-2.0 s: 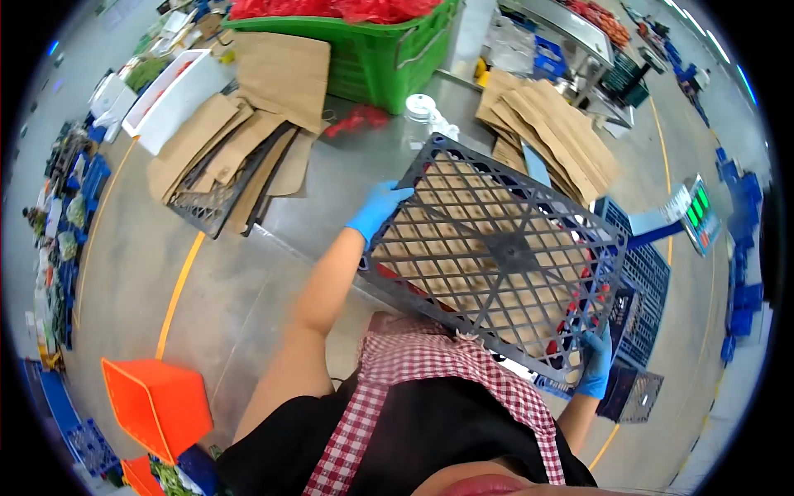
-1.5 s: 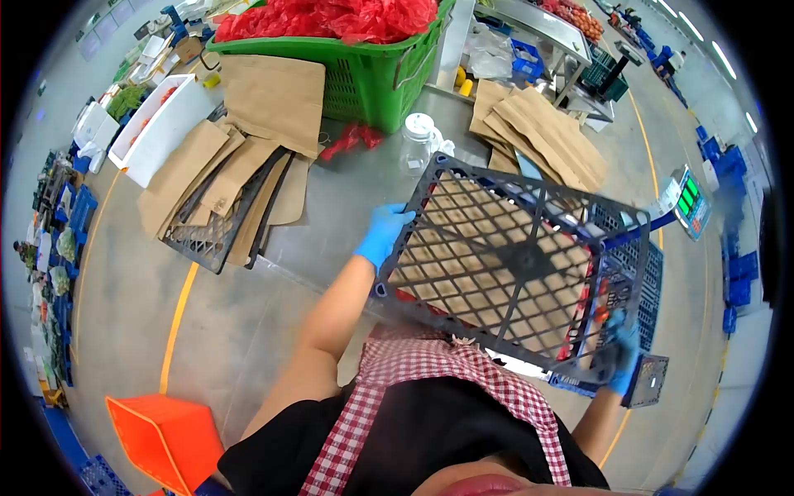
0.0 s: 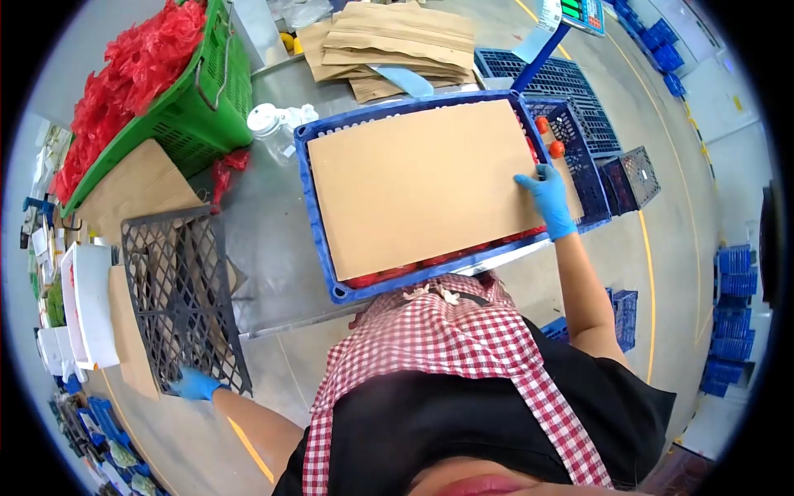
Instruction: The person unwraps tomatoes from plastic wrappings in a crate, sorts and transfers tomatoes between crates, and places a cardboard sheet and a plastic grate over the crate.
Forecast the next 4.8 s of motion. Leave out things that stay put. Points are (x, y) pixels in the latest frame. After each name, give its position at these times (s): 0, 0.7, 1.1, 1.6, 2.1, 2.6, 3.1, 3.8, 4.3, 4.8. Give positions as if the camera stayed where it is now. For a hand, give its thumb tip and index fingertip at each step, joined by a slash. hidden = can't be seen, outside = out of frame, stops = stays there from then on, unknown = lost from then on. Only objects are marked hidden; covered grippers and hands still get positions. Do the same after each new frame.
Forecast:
brown cardboard sheet: (424, 186) (411, 38) (387, 39) stops
bunch of red plastic wrappers: hidden (424, 201) (413, 198) (386, 182) (351, 184) (368, 145) (365, 192) (331, 169) (344, 183) (340, 224)
bunch of red plastic wrappers: hidden (457, 182) (451, 183) (470, 152) (502, 153) (464, 120) (487, 155) (526, 164) (494, 162) (540, 195)
left hand: (177, 368)/(172, 377) (424, 228)/(404, 194) (425, 216)/(413, 189) (363, 158)/(362, 149) (401, 157)/(370, 126) (367, 134)/(362, 122) (425, 181)/(412, 150) (396, 147)/(372, 137) (356, 147)/(343, 150) (409, 225)/(391, 199)
right hand: (519, 176)/(530, 172) (513, 41)/(506, 42) (441, 199)/(433, 170) (478, 127)/(469, 121) (463, 159)/(458, 149) (469, 101)/(464, 89) (444, 161)/(439, 154) (480, 195)/(476, 167) (502, 133)/(504, 132) (500, 226)/(495, 221)

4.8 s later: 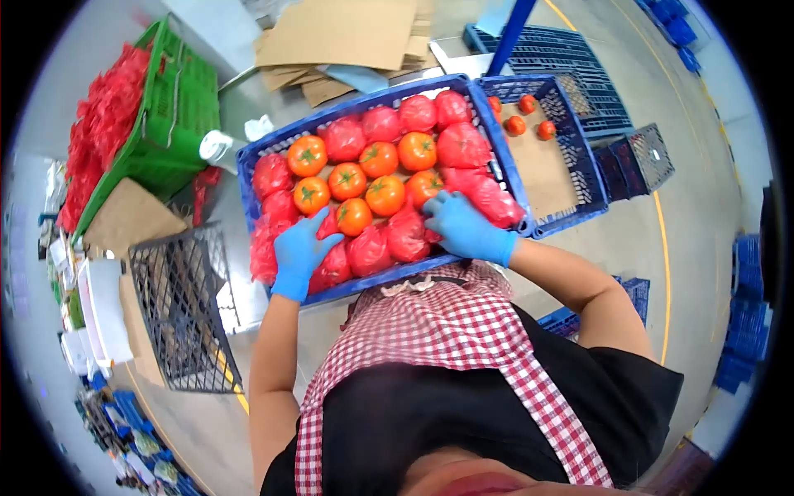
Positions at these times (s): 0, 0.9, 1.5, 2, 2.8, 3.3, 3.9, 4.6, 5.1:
bunch of red plastic wrappers: (270, 246) (312, 246) (355, 244) (356, 219) (363, 242) (345, 118) (378, 112) (340, 124) (336, 216)
bunch of red plastic wrappers: (486, 198) (506, 164) (493, 181) (528, 194) (536, 195) (491, 123) (505, 96) (525, 123) (365, 195)
left hand: (342, 239)/(324, 214) (393, 260)/(381, 236) (379, 213)/(370, 190) (425, 252)/(417, 210) (388, 230)/(379, 224) (413, 127)/(405, 96) (408, 93)/(397, 85) (387, 130)/(394, 124) (343, 157)/(352, 131)
right hand: (440, 235)/(435, 229) (455, 196)/(447, 176) (474, 153)/(473, 143) (477, 237)/(485, 216) (494, 187)/(495, 181) (442, 153)/(444, 132) (445, 114)/(448, 97) (533, 94)/(524, 89) (354, 169)/(350, 159)

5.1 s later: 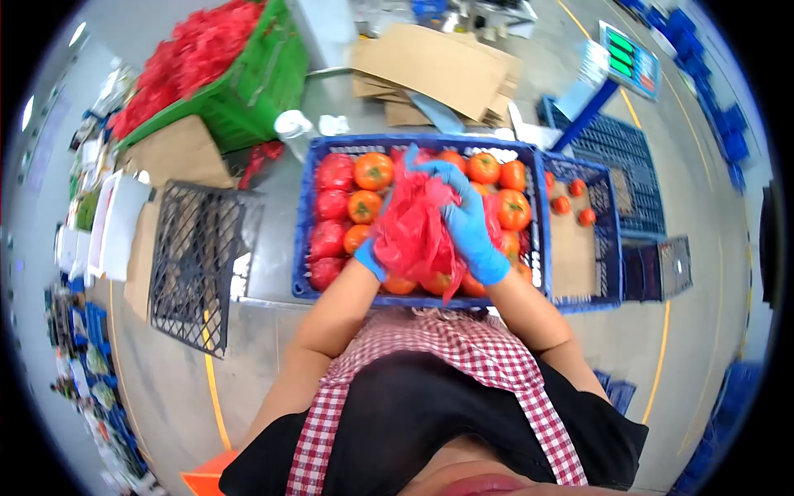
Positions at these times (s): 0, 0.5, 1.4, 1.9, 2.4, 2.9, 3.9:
bunch of red plastic wrappers: (407, 229) (234, 147) (221, 41) (220, 58) hidden hidden hidden
bunch of red plastic wrappers: (437, 221) (244, 138) (226, 34) (227, 52) hidden hidden hidden
red tomato: (398, 237) (398, 237) (398, 237) (398, 237) (398, 239) (405, 239) (423, 238)
red tomato: (434, 229) (434, 229) (434, 229) (434, 229) (431, 227) (438, 200) (554, 234)
red tomato: (468, 237) (468, 237) (468, 237) (470, 236) (471, 236) (473, 235) (587, 227)
left hand: (421, 182)/(435, 163) (226, 115)/(231, 101) (249, 49)/(257, 37) (397, 223)/(396, 194) (410, 229)/(408, 220) (417, 244)/(416, 225) (400, 229)/(420, 218)
right hand: (428, 196)/(428, 186) (329, 133)/(344, 96) (488, 226)/(507, 204) (432, 245)/(440, 211) (435, 250)/(436, 209) (457, 201)/(444, 196) (579, 242)/(572, 241)

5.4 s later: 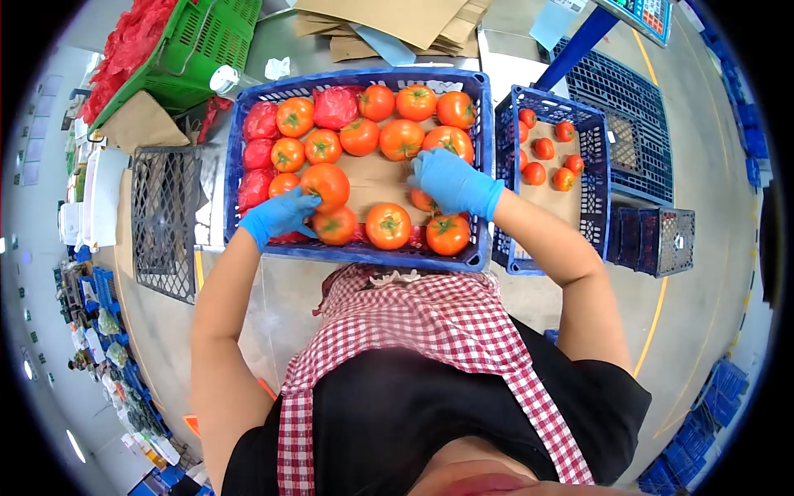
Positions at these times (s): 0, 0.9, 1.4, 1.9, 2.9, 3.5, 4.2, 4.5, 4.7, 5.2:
red tomato: (325, 187) (458, 181) (541, 235) hidden hidden hidden hidden hidden hidden hidden
red tomato: (334, 224) (334, 224) (334, 224) (389, 183) (581, 202) (591, 159) hidden hidden hidden hidden
red tomato: (388, 226) (508, 216) (544, 214) hidden hidden hidden hidden hidden hidden hidden
red tomato: (426, 196) (516, 156) (562, 223) hidden hidden hidden hidden hidden hidden hidden
red tomato: (401, 139) (401, 139) (401, 139) (401, 139) (546, 158) (569, 136) hidden hidden hidden hidden
large red tomato: (448, 145) (448, 145) (448, 145) (448, 145) (587, 181) (588, 165) (562, 141) stops
red tomato: (360, 136) (360, 136) (360, 136) (360, 136) (360, 136) (360, 136) (391, 160) (386, 139) (384, 142) (377, 140)
red tomato: (416, 103) (416, 103) (416, 103) (416, 103) (416, 103) (416, 103) (416, 103) (415, 103) (415, 103) (417, 120)
left hand: (325, 201)/(333, 191) (445, 202)/(457, 139) (426, 179)/(411, 133) (399, 173)/(382, 148) (544, 165)/(542, 151) (491, 141)/(486, 109) (401, 174)/(388, 136) (405, 141)/(372, 106) (398, 126)/(369, 81) (388, 104)/(357, 83)
right hand: (433, 192)/(426, 187) (539, 160)/(495, 142) (576, 233)/(558, 215) (478, 162)/(480, 118) (615, 215)/(579, 158) (600, 169)/(583, 154) (496, 125)/(496, 91) (428, 114)/(412, 81) (423, 115)/(411, 82) (423, 132)/(425, 99)

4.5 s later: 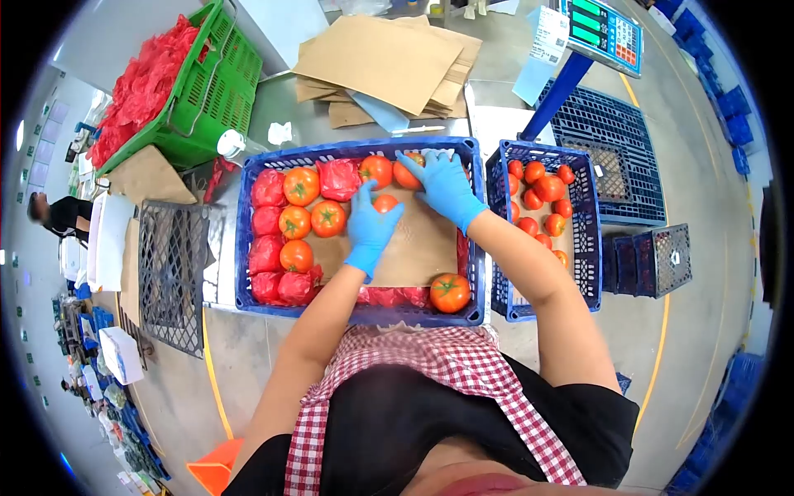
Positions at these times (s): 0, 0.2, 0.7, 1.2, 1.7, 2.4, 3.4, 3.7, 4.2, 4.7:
red tomato: (449, 293) (449, 293) (449, 293) (449, 293) (449, 293) (449, 293) (540, 237) (549, 244) (529, 247) (535, 240)
red tomato: (385, 207) (383, 209) (377, 206) (389, 207) (554, 251) hidden hidden hidden hidden hidden
red tomato: (376, 171) (379, 171) (369, 170) (398, 170) (554, 217) hidden hidden hidden hidden hidden
red tomato: (409, 171) (409, 171) (413, 188) (550, 218) hidden hidden hidden hidden hidden hidden
red tomato: (449, 175) (449, 175) (449, 175) (449, 175) (449, 175) (379, 262) (496, 235) (501, 238) (483, 241) (484, 240)
left hand: (402, 209)/(371, 176) (395, 194)/(367, 151) (385, 172)/(355, 152) (394, 171)/(403, 178) (549, 229)/(543, 199) (390, 268)/(384, 246) (494, 233)/(491, 215) (501, 235)/(500, 215) (499, 246)/(488, 221) (485, 229)/(481, 218)
right hand: (422, 182)/(406, 152) (417, 183)/(405, 153) (418, 200)/(418, 169) (541, 216)/(548, 215) (575, 230)/(558, 215) (492, 249)/(491, 230) (568, 234)/(529, 216) (577, 241)/(541, 219) (562, 236)/(525, 220) (568, 236)/(531, 218)

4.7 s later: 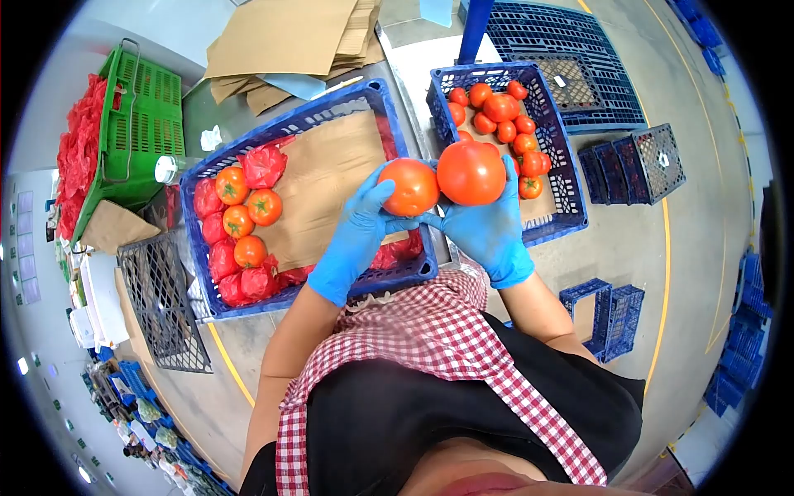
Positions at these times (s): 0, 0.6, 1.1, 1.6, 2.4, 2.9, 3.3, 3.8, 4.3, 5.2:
red tomato: (471, 172) (465, 174) (527, 199) (530, 166) hidden hidden hidden hidden hidden hidden
red tomato: (408, 187) (401, 188) (494, 203) (502, 197) hidden hidden hidden hidden hidden hidden
red tomato: (263, 206) (263, 206) (263, 206) (263, 206) (302, 181) (414, 175) (520, 147) (511, 129) hidden hidden
orange-red tomato: (238, 221) (238, 221) (238, 221) (238, 221) (272, 211) (368, 187) (498, 144) hidden hidden hidden
red tomato: (249, 250) (249, 250) (249, 250) (249, 250) (249, 250) (249, 250) (369, 219) (367, 211) (426, 194) (527, 186)
orange-red tomato: (231, 185) (231, 185) (231, 185) (231, 185) (231, 185) (231, 185) (231, 185) (231, 185) (228, 190) (489, 214)
tomato in red plastic wrap: (263, 166) (263, 166) (263, 166) (263, 166) (263, 166) (263, 166) (263, 166) (263, 166) (263, 166) (339, 205)
left hand: (392, 179)/(399, 164) (396, 190)/(396, 168) (311, 205)/(293, 183) (279, 226)/(245, 197) (279, 217)/(260, 198) (349, 200)/(341, 174) (398, 238)/(375, 200) (374, 193)/(374, 183) (243, 200)/(211, 175) (360, 200)/(344, 162)
right hand: (509, 159)/(455, 149) (504, 158)/(449, 149) (554, 194)/(521, 177) (521, 177)/(520, 168) (306, 168)/(292, 179) (420, 178)/(394, 160) (523, 140)/(522, 130) (506, 164)/(494, 159) (427, 190)/(421, 161) (558, 191)/(504, 166)

